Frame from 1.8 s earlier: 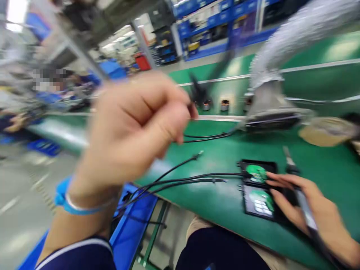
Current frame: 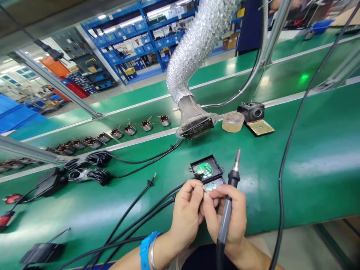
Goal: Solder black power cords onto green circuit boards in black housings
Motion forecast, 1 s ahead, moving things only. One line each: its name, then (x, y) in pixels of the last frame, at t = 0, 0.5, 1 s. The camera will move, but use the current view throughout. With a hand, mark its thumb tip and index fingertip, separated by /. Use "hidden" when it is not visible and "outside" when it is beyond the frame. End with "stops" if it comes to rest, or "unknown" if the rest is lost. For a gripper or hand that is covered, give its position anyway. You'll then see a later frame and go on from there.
soldering iron: (228, 201) (236, 191) (256, 189)
black power cord: (135, 239) (122, 244) (128, 237)
left hand: (203, 185)/(203, 193) (214, 194)/(210, 205) (206, 198)/(210, 198)
right hand: (207, 198)/(215, 190) (216, 195)/(219, 183) (240, 185)/(234, 174)

